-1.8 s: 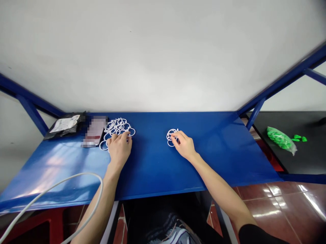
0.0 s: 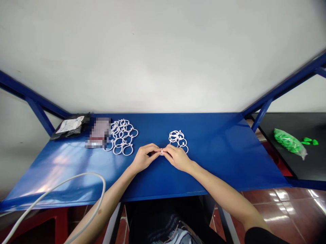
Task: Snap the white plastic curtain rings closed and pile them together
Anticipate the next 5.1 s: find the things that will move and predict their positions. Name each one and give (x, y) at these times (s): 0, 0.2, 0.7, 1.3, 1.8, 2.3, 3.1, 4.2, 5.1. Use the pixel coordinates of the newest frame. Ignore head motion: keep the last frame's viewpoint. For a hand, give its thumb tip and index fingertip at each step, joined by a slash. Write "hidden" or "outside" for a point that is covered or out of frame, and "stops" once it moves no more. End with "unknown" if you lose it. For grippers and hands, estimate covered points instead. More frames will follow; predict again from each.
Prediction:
white plastic curtain ring: (162, 152) (165, 145) (174, 137) hidden hidden hidden hidden hidden hidden
white plastic curtain ring: hidden hidden hidden (160, 150) (161, 150) (162, 152) (176, 138) hidden hidden
white plastic curtain ring: hidden hidden hidden hidden hidden hidden (146, 142) (160, 150) (165, 143)
left hand: (162, 153)/(163, 152) (148, 141)/(149, 139) (136, 137)/(136, 134) (159, 149)/(159, 149) (160, 150)/(161, 149) (162, 153)/(163, 152) (149, 143)/(150, 139) (161, 150)/(160, 150) (155, 144)/(156, 140)
right hand: (162, 152)/(161, 152) (165, 147)/(164, 147) (173, 139)/(173, 137) (163, 151)/(161, 150) (163, 150)/(161, 150) (163, 153)/(161, 154) (175, 138)/(174, 137) (162, 150)/(161, 150) (165, 147)/(163, 146)

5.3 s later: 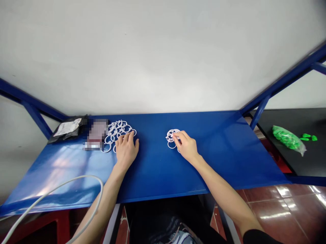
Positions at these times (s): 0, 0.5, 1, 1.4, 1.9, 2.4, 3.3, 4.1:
white plastic curtain ring: hidden (153, 141) (158, 148) (159, 147) (158, 148) (160, 150) (172, 136) hidden
left hand: (138, 139)/(136, 132) (152, 148)/(156, 147) (156, 151)/(158, 147) (157, 148)/(159, 147) (158, 147)/(159, 146) (159, 151)/(161, 151) (140, 138)/(142, 134) (165, 170)/(170, 167)
right hand: (174, 137)/(172, 136) (163, 147)/(162, 144) (161, 149)/(159, 149) (161, 148)/(159, 145) (161, 148)/(159, 148) (162, 151)/(159, 152) (169, 142)/(167, 141) (165, 161)/(165, 157)

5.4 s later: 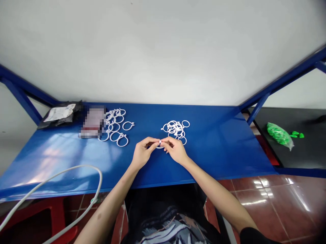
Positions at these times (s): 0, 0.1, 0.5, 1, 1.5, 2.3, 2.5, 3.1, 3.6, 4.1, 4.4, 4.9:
white plastic curtain ring: (160, 144) (159, 145) (159, 145) (181, 129) hidden hidden hidden hidden hidden hidden hidden hidden
white plastic curtain ring: (127, 125) (127, 125) (127, 125) (137, 127) (146, 128) (159, 135) (160, 140) (161, 139) (158, 141) (161, 143) (162, 139) (176, 128)
white plastic curtain ring: (122, 141) (122, 141) (122, 141) (122, 141) (122, 141) (122, 141) (122, 141) (122, 141) (122, 141) (122, 141) (122, 141) (135, 143)
left hand: (159, 142)/(159, 141) (158, 143)/(159, 142) (159, 144)/(159, 145) (139, 127)/(134, 120) (150, 133)/(151, 129) (156, 136)/(156, 136) (157, 138)/(157, 138) (157, 139)/(156, 137) (158, 140)/(157, 140) (161, 144)/(161, 144) (155, 138)/(157, 135) (139, 138)/(141, 136)
right hand: (161, 143)/(160, 144) (160, 143)/(159, 145) (160, 143)/(159, 147) (181, 126)/(181, 127) (169, 136)/(167, 136) (161, 139)/(159, 135) (161, 141)/(158, 138) (159, 140)/(158, 137) (160, 141)/(157, 142) (162, 143)/(160, 146) (162, 140)/(161, 140) (176, 126)/(175, 128)

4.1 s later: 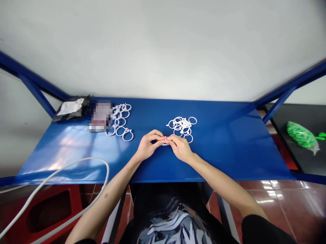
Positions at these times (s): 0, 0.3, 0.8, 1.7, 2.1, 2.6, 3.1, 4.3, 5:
white plastic curtain ring: (166, 141) (167, 136) (183, 126) hidden hidden hidden hidden hidden hidden
white plastic curtain ring: (128, 136) (128, 136) (140, 138) (161, 142) (161, 143) (163, 146) (165, 138) hidden hidden
white plastic curtain ring: (120, 131) (120, 131) (120, 131) (120, 131) (120, 131) (120, 131) (120, 131) (161, 140) (163, 144)
left hand: (166, 141)/(166, 141) (160, 135)/(162, 132) (144, 134)/(146, 132) (161, 144)/(160, 144) (160, 142)/(159, 141) (163, 146)/(164, 147) (154, 139)/(155, 135) (160, 141)/(161, 138) (161, 144)/(162, 144)
right hand: (167, 140)/(165, 143) (167, 138)/(165, 138) (181, 123)/(181, 125) (163, 142)/(159, 138) (162, 142)/(160, 142) (164, 145)/(164, 147) (165, 140)/(165, 141) (164, 143)/(161, 141) (163, 144)/(162, 144)

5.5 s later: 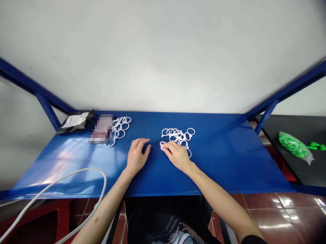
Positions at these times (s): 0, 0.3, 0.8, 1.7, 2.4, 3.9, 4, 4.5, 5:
white plastic curtain ring: (164, 145) (180, 137) hidden hidden hidden hidden hidden hidden hidden
white plastic curtain ring: hidden hidden (152, 147) (158, 155) (159, 156) hidden hidden hidden hidden
white plastic curtain ring: hidden hidden hidden hidden hidden (160, 148) (163, 149) (161, 152) (159, 155)
left hand: (149, 145)/(149, 140) (129, 137)/(127, 134) (156, 151)/(157, 150) (157, 154)/(157, 154) (158, 156)/(159, 155) (160, 159)/(167, 157) (158, 154)/(161, 149) (158, 151)/(159, 151) (157, 153)/(160, 157)
right hand: (163, 148)/(163, 148) (178, 136)/(178, 135) (161, 152)/(159, 150) (161, 154)/(159, 155) (160, 156)/(159, 156) (164, 148)/(162, 147) (164, 148)/(162, 147) (162, 151)/(160, 151) (162, 155)/(160, 157)

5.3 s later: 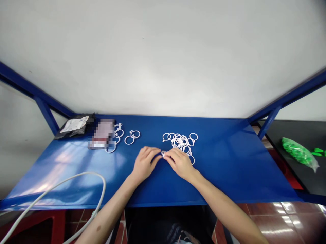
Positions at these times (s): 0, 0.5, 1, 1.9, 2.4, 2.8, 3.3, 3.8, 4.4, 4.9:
white plastic curtain ring: (165, 155) (180, 143) hidden hidden hidden hidden hidden hidden hidden hidden
white plastic curtain ring: hidden hidden hidden (163, 160) (162, 160) (162, 158) (162, 160) (162, 162) (172, 146) hidden
white plastic curtain ring: (135, 134) (135, 134) (135, 134) (135, 134) (135, 134) (135, 134) (135, 134) (135, 134) (135, 134) (152, 143)
left hand: (158, 154)/(160, 152) (121, 130)/(119, 132) (120, 133)/(120, 133) (160, 164)/(164, 165) (160, 157)/(160, 154) (161, 159)/(162, 158) (161, 159)/(161, 159) (162, 162)/(162, 162) (147, 143)/(148, 139) (149, 150)/(152, 148)
right hand: (165, 156)/(164, 157) (178, 143)/(177, 142) (172, 149)/(170, 150) (166, 159)/(163, 159) (165, 158)/(162, 157) (164, 159)/(162, 158) (164, 161)/(161, 160) (164, 162)/(162, 163) (171, 150)/(170, 151) (170, 153)/(167, 149)

